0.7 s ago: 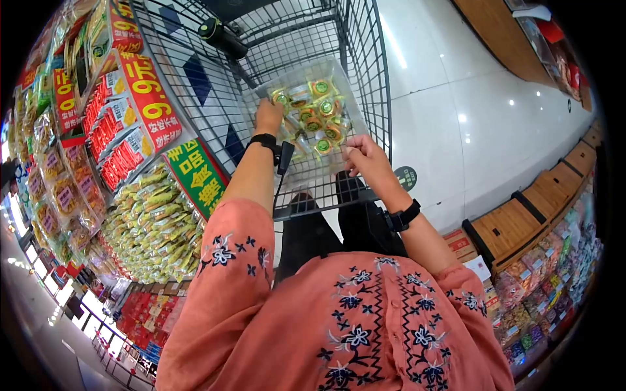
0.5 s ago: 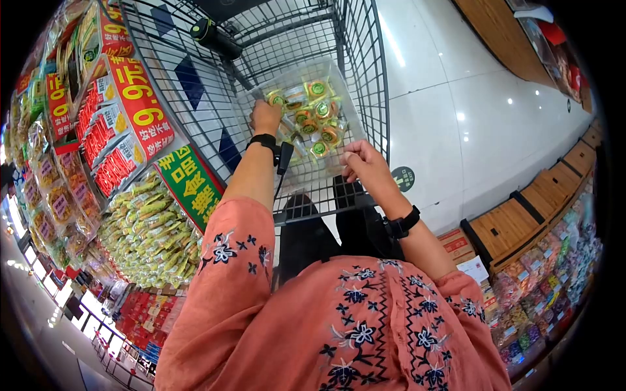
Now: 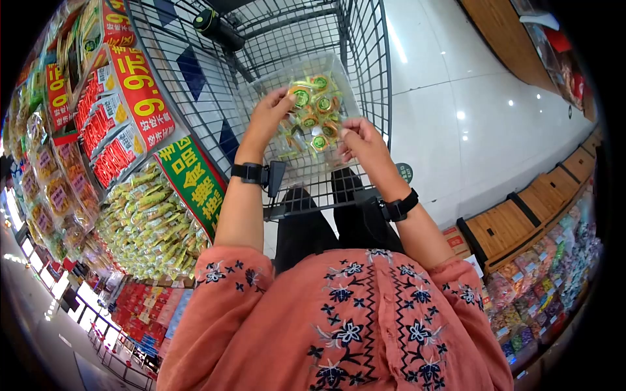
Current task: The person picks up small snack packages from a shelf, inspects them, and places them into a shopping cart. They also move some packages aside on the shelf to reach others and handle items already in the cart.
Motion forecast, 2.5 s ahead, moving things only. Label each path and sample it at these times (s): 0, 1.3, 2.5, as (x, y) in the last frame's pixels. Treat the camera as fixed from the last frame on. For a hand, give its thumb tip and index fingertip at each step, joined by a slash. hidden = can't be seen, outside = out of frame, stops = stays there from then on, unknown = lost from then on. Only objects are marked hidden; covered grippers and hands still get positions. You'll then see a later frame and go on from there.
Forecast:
small green and yellow snack packet: (300, 97) (329, 125) (316, 173)
small green and yellow snack packet: hidden (274, 104) (218, 184)
left hand: (294, 95)/(295, 93) (283, 115)/(265, 99) (225, 195)/(221, 163)
right hand: (344, 131)/(342, 128) (336, 129)/(334, 117) (323, 161)/(308, 156)

